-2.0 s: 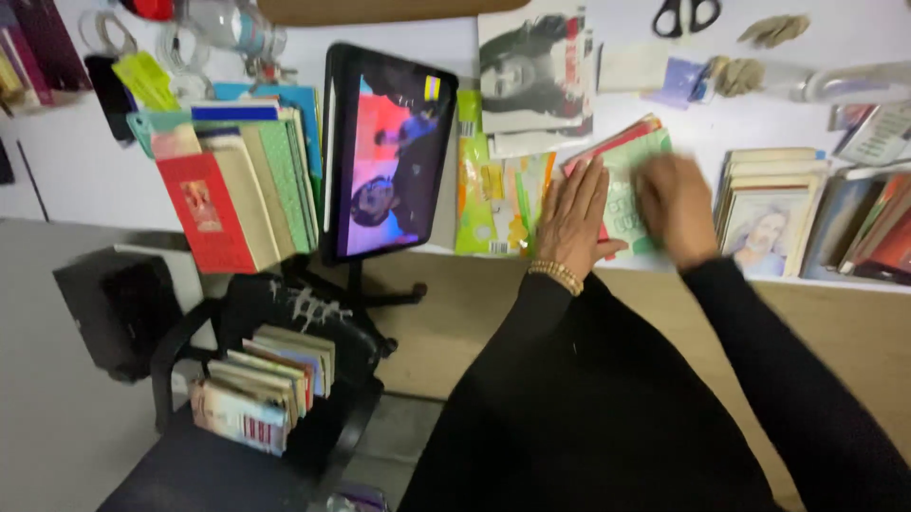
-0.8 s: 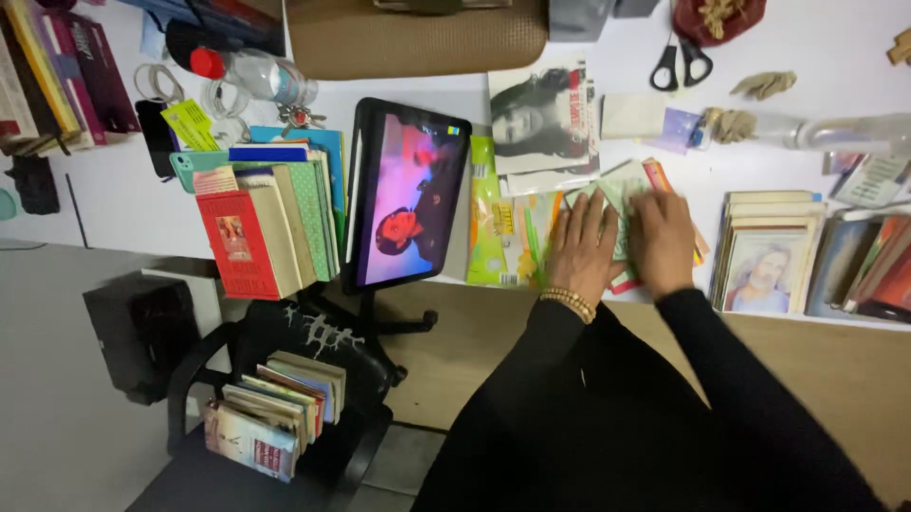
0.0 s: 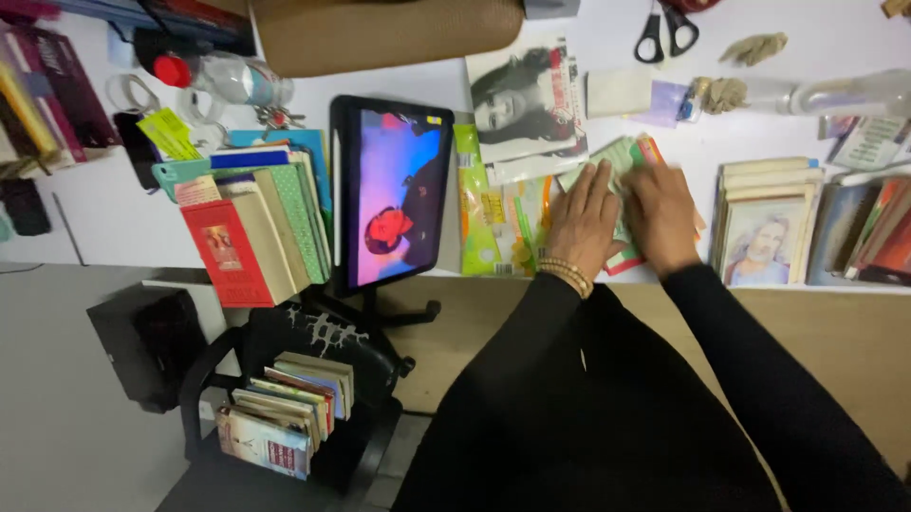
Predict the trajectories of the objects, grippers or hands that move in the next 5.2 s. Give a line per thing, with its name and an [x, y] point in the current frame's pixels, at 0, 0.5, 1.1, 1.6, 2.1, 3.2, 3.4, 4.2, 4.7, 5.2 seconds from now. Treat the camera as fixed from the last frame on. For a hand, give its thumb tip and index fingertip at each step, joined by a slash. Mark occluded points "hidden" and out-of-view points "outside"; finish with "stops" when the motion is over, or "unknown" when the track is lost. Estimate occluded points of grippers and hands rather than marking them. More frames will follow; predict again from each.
green booklet 'El Poder de la Luz': [612, 202] [617, 206] [630, 203] [637, 209] [638, 206] [633, 232] [667, 220] [687, 208] [634, 227] [616, 254]
crumpled beige wipe: hidden hidden [655, 219] [650, 283] [618, 279] [686, 156] stops
left hand: [622, 250]/[611, 204] [615, 263]/[609, 211] [613, 217]/[618, 201] [606, 220]/[633, 188] [608, 214]/[634, 184] [594, 218]/[586, 205] [582, 211]/[578, 194] [582, 231]/[592, 243] [607, 245]/[622, 244] [562, 236]/[588, 245]
right hand: [631, 201]/[629, 185] [647, 200]/[644, 183] [663, 233]/[660, 221] [650, 280]/[650, 271] [623, 291]/[619, 282] [690, 262]/[685, 268] [730, 276]/[711, 278] [744, 279]/[741, 264] [692, 298]/[691, 286] [699, 311]/[694, 328]

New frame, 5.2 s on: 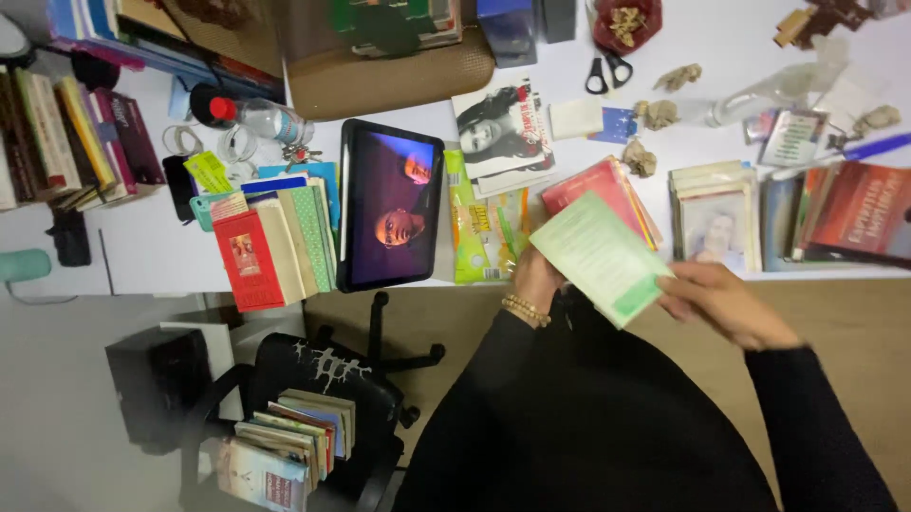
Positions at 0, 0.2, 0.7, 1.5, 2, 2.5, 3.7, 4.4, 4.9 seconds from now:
green booklet 'El Poder de la Luz': [602, 259] [838, 250] [588, 225] [575, 216] [575, 216] [575, 216] hidden hidden hidden
stack of booklets with Jesus portrait cover: [716, 218] [716, 218] [716, 218] [731, 188] [753, 201] [624, 207] [590, 209] [615, 206] [629, 195]
left hand: [544, 234]/[570, 244] [580, 247]/[595, 236] [577, 217]/[570, 207] [709, 210]/[643, 195] [721, 228]/[687, 217] [552, 217]/[553, 223] [605, 223]/[578, 214] [573, 222]/[544, 169] [581, 223]/[559, 180]
right hand: [673, 286]/[672, 304] [673, 291]/[660, 293] [731, 253]/[742, 260] [720, 251]/[745, 229] [730, 257]/[760, 236] [631, 221]/[626, 214] [649, 213]/[647, 208] [635, 239]/[642, 217] [626, 241]/[656, 194]

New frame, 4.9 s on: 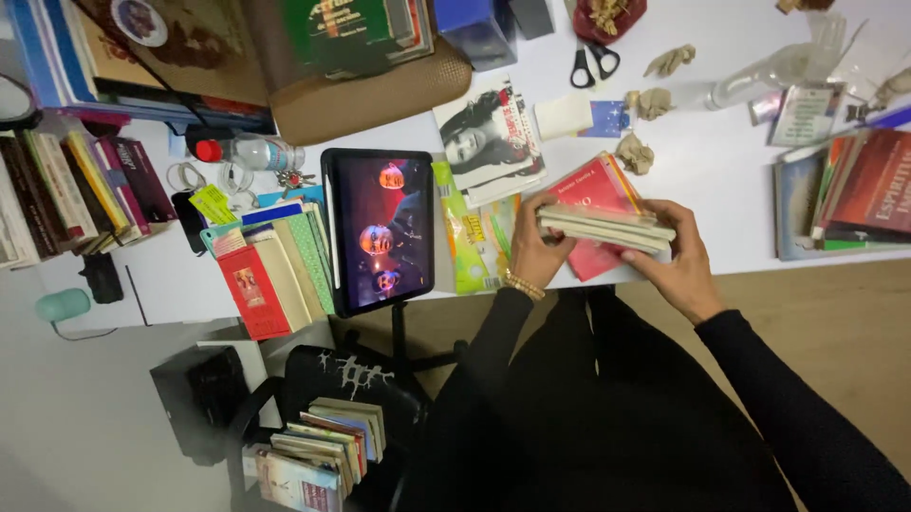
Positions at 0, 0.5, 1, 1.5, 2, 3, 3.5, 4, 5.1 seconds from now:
stack of booklets with Jesus portrait cover: [605, 229] [621, 214] [618, 226] [619, 261] [672, 239] [755, 215] [754, 213] [707, 207] [743, 228]
left hand: [576, 237]/[549, 195] [585, 218]/[546, 185] [603, 246]/[578, 223] [624, 275]/[593, 274] [656, 245]/[649, 220] [693, 218]/[712, 166] [685, 217]/[686, 189] [702, 236]/[689, 231] [678, 225]/[685, 205]
right hand: [623, 254]/[651, 204] [643, 247]/[642, 249] [648, 249]/[633, 231] [649, 259]/[630, 241] [733, 263]/[709, 236] [724, 235]/[742, 210] [708, 237]/[715, 236] [740, 246]/[722, 239] [718, 250]/[718, 248]

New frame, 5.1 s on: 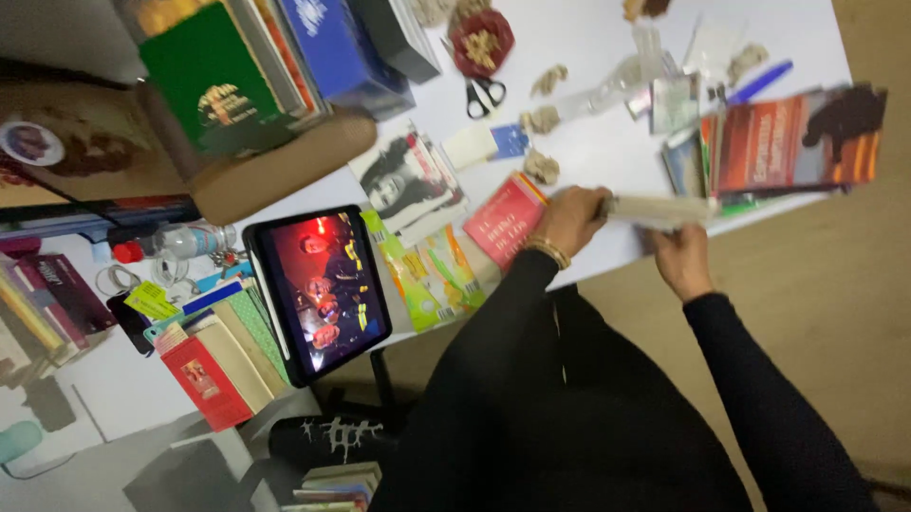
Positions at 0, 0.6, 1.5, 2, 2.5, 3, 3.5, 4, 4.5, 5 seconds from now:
red booklet 'El Reino de los Cielos': [508, 223] [508, 223] [508, 223] [525, 235] [521, 232] [521, 234] stops
stack of booklets with Jesus portrait cover: [659, 212] [628, 197] [640, 199] stops
crumpled beige wipe: [541, 166] [541, 166] [541, 166] [546, 168] [538, 183] [530, 198] [522, 214] [483, 227] [535, 218] [533, 198]
left hand: [606, 219]/[607, 199] [639, 238]/[620, 238] [642, 235]/[619, 239] [517, 256]/[493, 264] [518, 248]/[495, 252] [519, 248]/[495, 248] [513, 255]/[487, 248] [530, 281]/[482, 229] [543, 275]/[494, 217] [552, 276]/[497, 216]
right hand: [651, 232]/[651, 230] [650, 227]/[648, 226] [655, 238]/[662, 259] [545, 180]/[539, 168] [546, 260]/[522, 239] [537, 232]/[517, 216] [535, 223]/[517, 211] [495, 238]/[481, 229] [545, 232]/[534, 217] [538, 207]/[527, 191]

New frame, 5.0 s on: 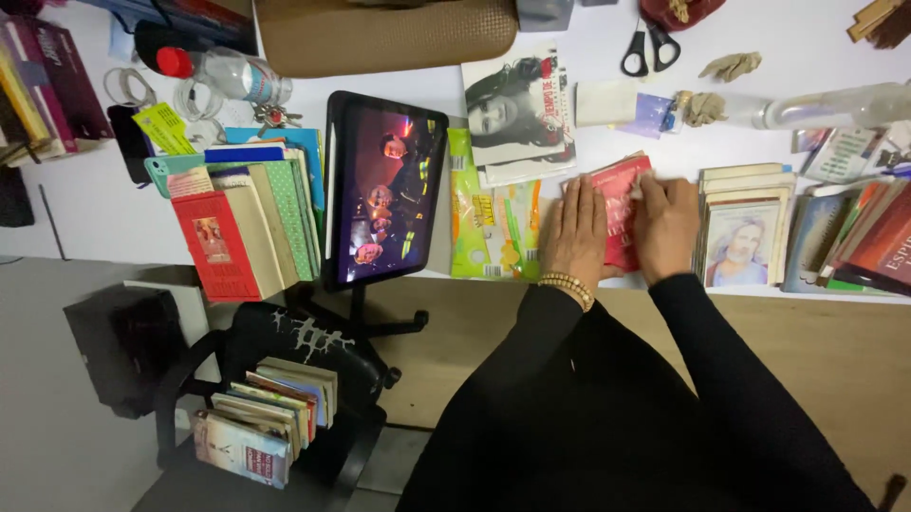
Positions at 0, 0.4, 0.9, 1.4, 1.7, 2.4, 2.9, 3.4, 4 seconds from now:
red booklet 'El Reino de los Cielos': [611, 216] [626, 215] [632, 216] [630, 217] [626, 217] [596, 251] [636, 277] [625, 308] [560, 267]
crumpled beige wipe: [641, 185] [659, 238] [679, 296] [690, 285] [662, 260] [596, 318] [617, 243] [632, 255] [668, 156]
left hand: [621, 272]/[597, 189] [617, 281]/[597, 188] [616, 284]/[638, 218] [604, 291]/[635, 224] [616, 298]/[632, 223] [577, 235]/[578, 234] [606, 240]/[631, 207] [589, 241]/[637, 234] [519, 207]/[554, 203]
right hand: [643, 196]/[642, 175] [667, 286]/[666, 273] [688, 301]/[678, 292] [704, 290]/[691, 277] [667, 270]/[667, 263] [609, 336]/[603, 316] [636, 259]/[628, 240] [648, 284]/[640, 261] [681, 177]/[675, 153]

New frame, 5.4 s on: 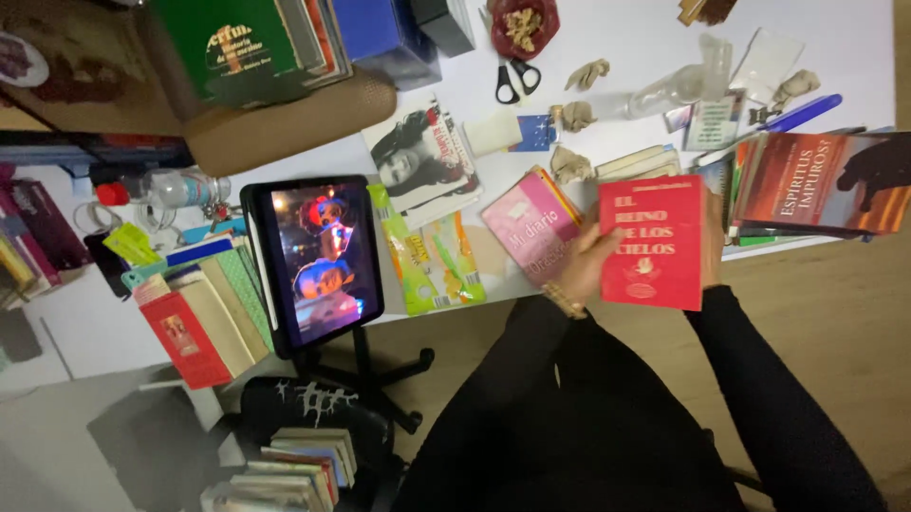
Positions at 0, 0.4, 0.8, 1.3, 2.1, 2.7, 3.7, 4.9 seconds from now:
red booklet 'El Reino de los Cielos': [651, 242] [668, 224] [670, 214] [663, 228] [686, 213] [680, 213] [692, 239] hidden
stack of booklets with Jesus portrait cover: [638, 166] [638, 166] [638, 166] [638, 166] [639, 197] [631, 198] [584, 256] [712, 253]
left hand: [619, 229]/[629, 213] [635, 207]/[639, 203] [636, 196]/[634, 203] [613, 211]/[619, 200] [642, 205]/[570, 208] [633, 211]/[571, 210] [553, 227]/[559, 211] [634, 225]/[631, 146]
right hand: [671, 204]/[685, 184] [684, 203]/[690, 193] [697, 203]/[691, 201] [704, 265]/[701, 274] [708, 246]/[695, 232] [703, 245]/[687, 233] [713, 277]/[705, 256] [668, 261]/[688, 232]

